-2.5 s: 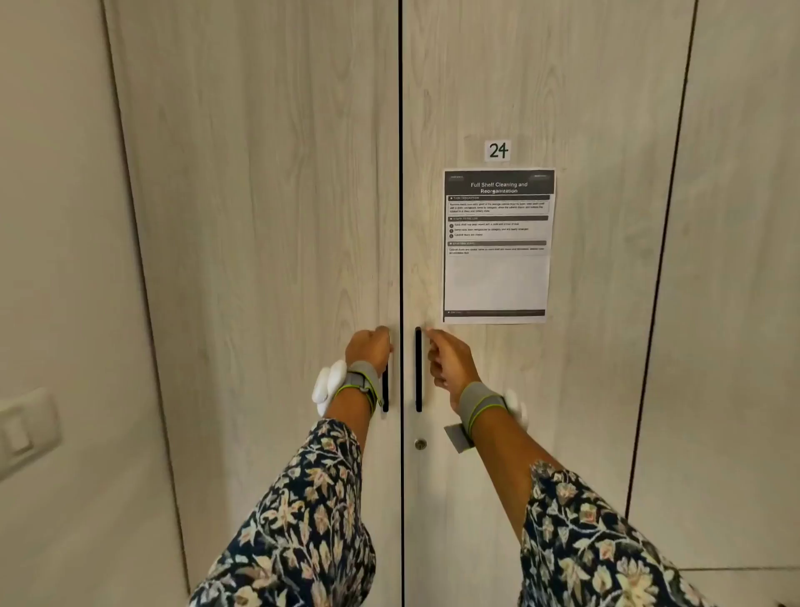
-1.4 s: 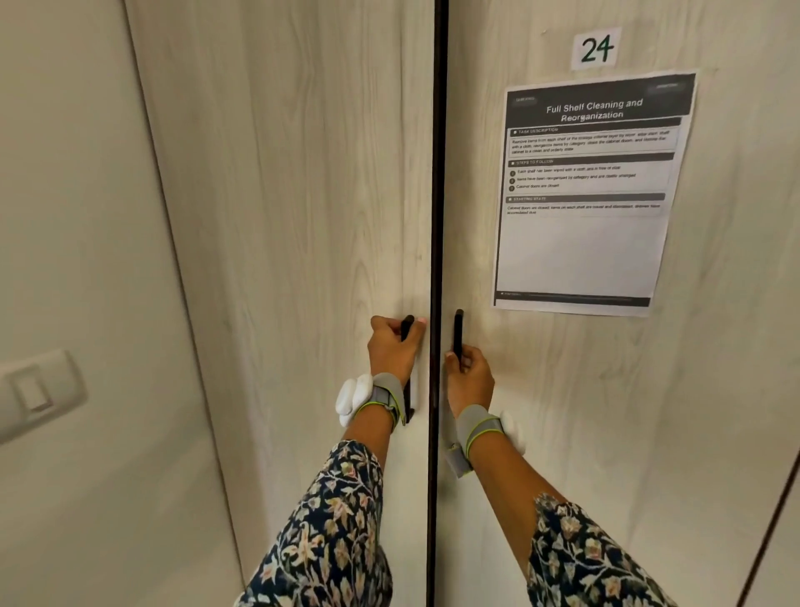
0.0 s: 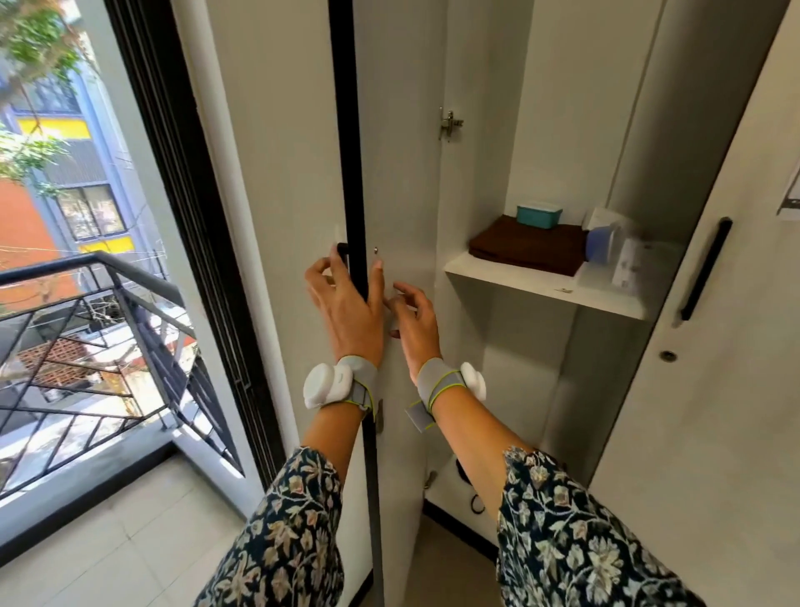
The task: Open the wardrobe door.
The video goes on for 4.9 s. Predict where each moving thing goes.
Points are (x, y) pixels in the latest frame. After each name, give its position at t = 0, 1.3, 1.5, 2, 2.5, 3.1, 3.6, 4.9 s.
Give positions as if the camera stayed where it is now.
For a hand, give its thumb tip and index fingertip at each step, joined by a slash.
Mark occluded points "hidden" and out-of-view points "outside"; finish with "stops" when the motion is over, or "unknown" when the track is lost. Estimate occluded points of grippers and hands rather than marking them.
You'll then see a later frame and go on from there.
left wardrobe door: (394, 300) (361, 277) (344, 260) stops
right wardrobe door with paper notice: (719, 388) (719, 388) (719, 388) (719, 388) outside outside outside hidden
left hand: (372, 265)/(336, 251) (296, 294)/(267, 270) (392, 301)/(374, 282) (598, 338)/(595, 325) (657, 343)/(646, 332) (734, 437)/(722, 416) outside unknown
right hand: (383, 298)/(385, 285) (339, 314)/(337, 292) (416, 305)/(411, 288) (664, 273)/(668, 258) (716, 251)/(702, 262) outside outside unknown

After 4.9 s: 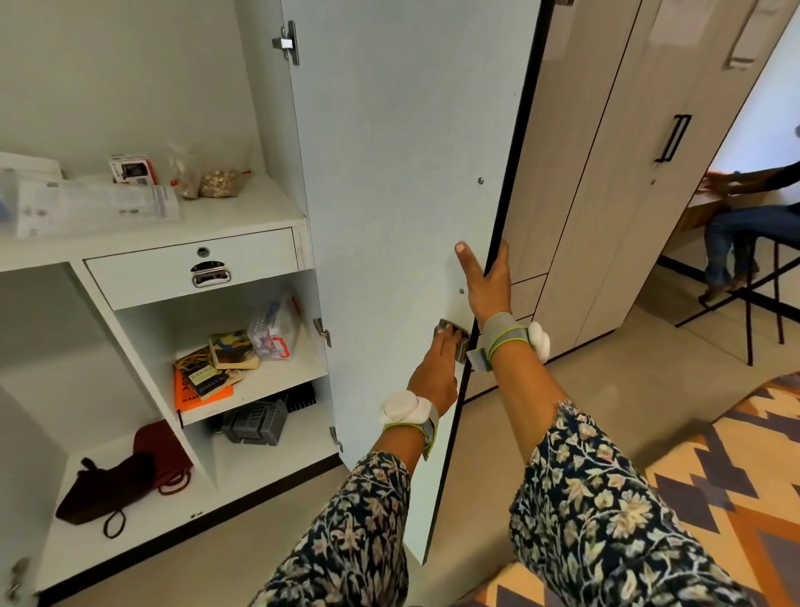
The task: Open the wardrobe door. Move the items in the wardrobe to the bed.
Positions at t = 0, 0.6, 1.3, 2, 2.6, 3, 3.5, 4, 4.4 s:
right wardrobe door with paper notice: (400, 238) (339, 248) stops
blue container with white lid: (6, 196) (6, 196) (6, 196) (6, 196) outside outside outside outside outside
documents in clear plastic sleeve: (94, 207) (94, 207) (94, 207) (94, 207) (108, 232) (124, 240) (114, 233) (109, 229) (117, 240)
left hand: (445, 372)/(456, 326) (331, 350)/(340, 327) (45, 290)/(51, 273) (10, 215)/outside (10, 193)/outside (7, 185)/outside outside outside outside
right hand: (459, 248)/(480, 236) (370, 276)/(397, 241) (102, 249)/(98, 233) (75, 223)/(76, 213) (86, 201)/(91, 196) (98, 209)/(115, 201) (92, 195)/(108, 200) (85, 193)/(102, 199) (98, 209)/(102, 210)

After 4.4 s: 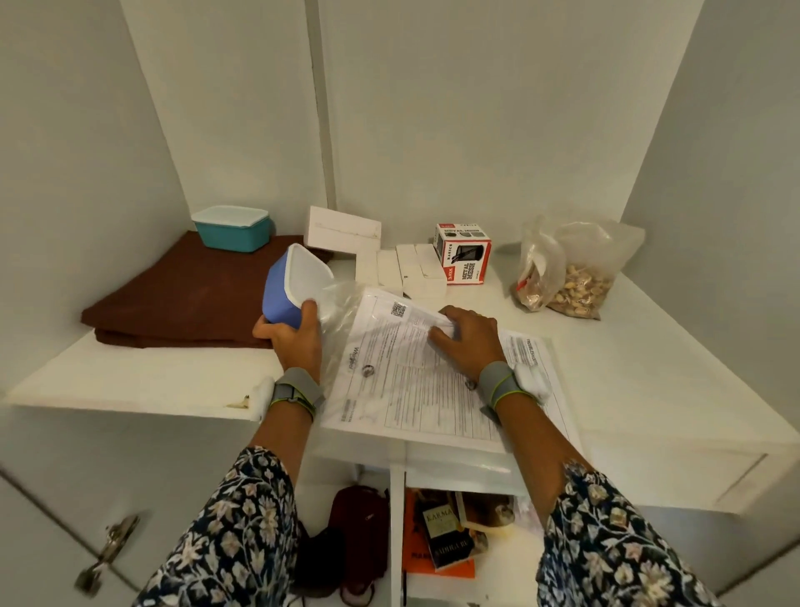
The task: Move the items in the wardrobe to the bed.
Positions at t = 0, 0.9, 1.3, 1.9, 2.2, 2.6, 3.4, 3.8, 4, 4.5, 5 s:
blue container with white lid: (298, 287) (441, 605) outside hidden hidden hidden hidden hidden hidden hidden hidden
documents in clear plastic sleeve: (438, 373) outside hidden hidden hidden hidden hidden hidden hidden hidden hidden
left hand: (313, 302)/(273, 312) outside unknown
right hand: (432, 328)/(434, 326) outside unknown

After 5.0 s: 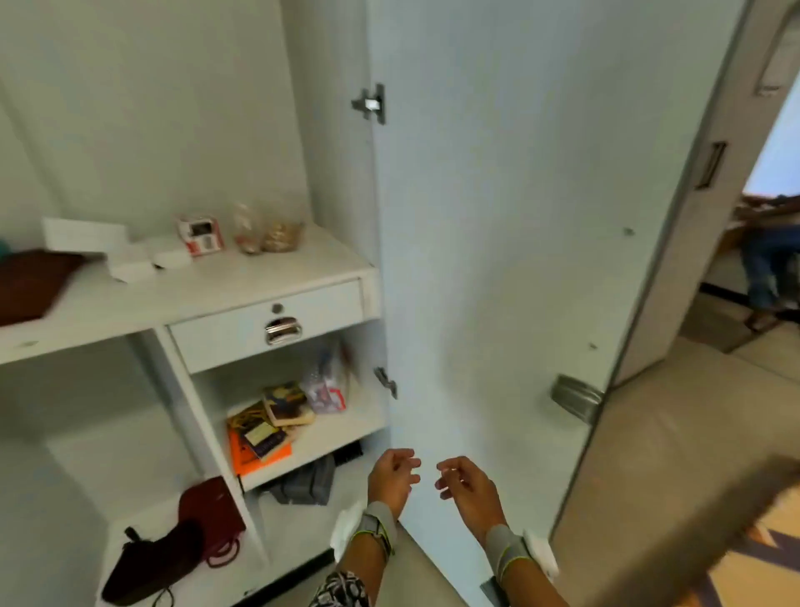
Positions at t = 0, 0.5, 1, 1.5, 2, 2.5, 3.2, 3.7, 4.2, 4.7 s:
slim white box: (169, 252) (169, 252) (169, 252) (169, 252) (168, 239) (167, 239) (166, 238) (179, 245) (191, 284) (290, 346)
clear plastic bags of nuts: (269, 228) (269, 228) (269, 228) (269, 228) (266, 227) (253, 221) (245, 218) (244, 232) (248, 275) (344, 362)
left hand: (406, 461)/(414, 455) (264, 312)/(269, 305) (204, 270)/(195, 266) (196, 252)/(162, 251) (192, 241)/(146, 242) (194, 237)/(156, 240) (178, 233)/(151, 244) (188, 248)/(161, 260) (193, 289)/(170, 298) (298, 361)/(282, 370)
right hand: (447, 474)/(437, 473) (307, 301)/(298, 299) (252, 247)/(258, 237) (235, 218)/(276, 203) (243, 229)/(263, 213) (241, 217)/(252, 220) (234, 213)/(246, 215) (236, 230)/(253, 227) (246, 278)/(267, 267) (356, 368)/(376, 355)

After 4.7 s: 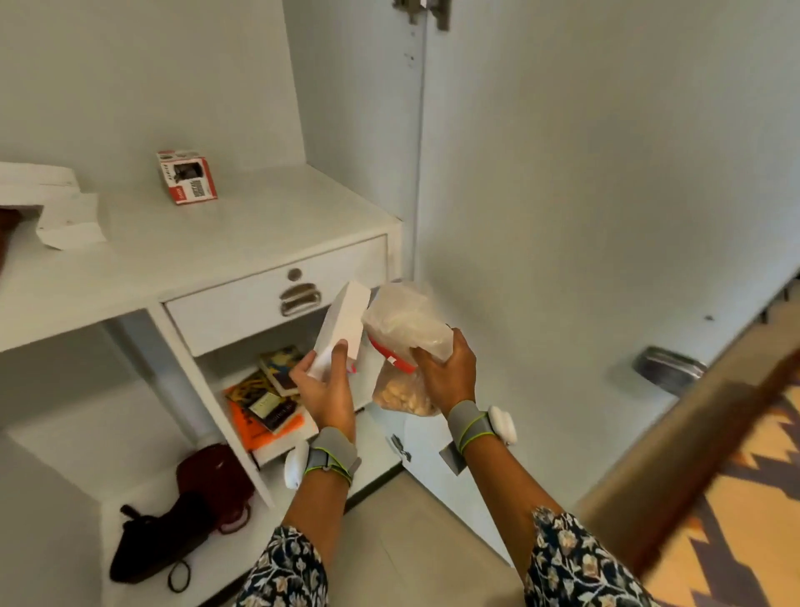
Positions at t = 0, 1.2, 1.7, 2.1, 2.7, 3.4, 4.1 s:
slim white box: (340, 328) outside outside outside outside outside outside
clear plastic bags of nuts: (406, 344) outside outside outside outside outside outside
left hand: (357, 348)/(330, 356) outside outside outside outside outside outside
right hand: (427, 353)/(444, 335) outside outside outside outside outside outside

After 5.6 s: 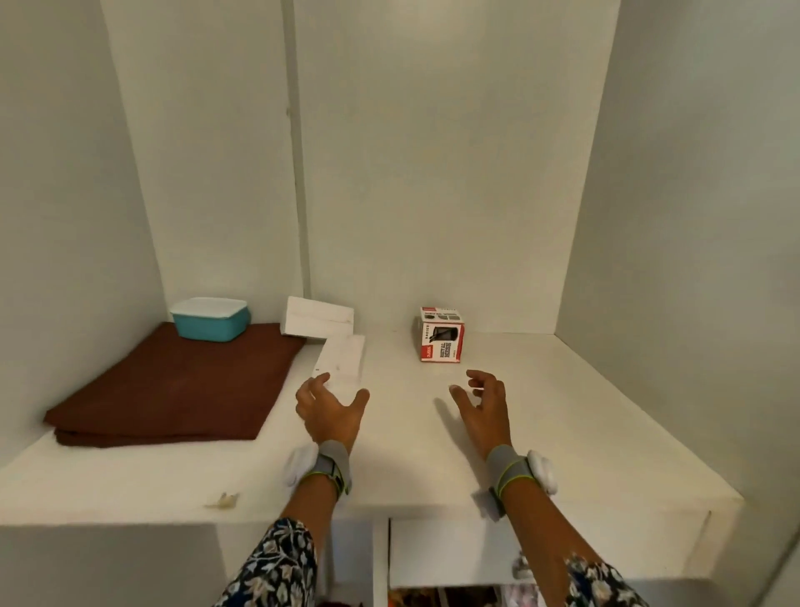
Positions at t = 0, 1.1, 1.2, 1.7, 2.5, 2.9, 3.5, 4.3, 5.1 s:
slim white box: (339, 362) (353, 328) (354, 326) (364, 331) (486, 491) outside hidden hidden hidden
red and white product box: (441, 334) (413, 319) (408, 319) (419, 329) (622, 535) outside hidden hidden hidden
left hand: (365, 390)/(327, 374) (334, 336)/(336, 345) (334, 336)/(340, 346) (347, 340)/(347, 351) (468, 521)/(457, 512) outside unknown
right hand: (451, 386)/(465, 372) (399, 330)/(443, 322) (394, 331)/(436, 322) (403, 341)/(453, 334) (582, 563)/(672, 532) outside unknown

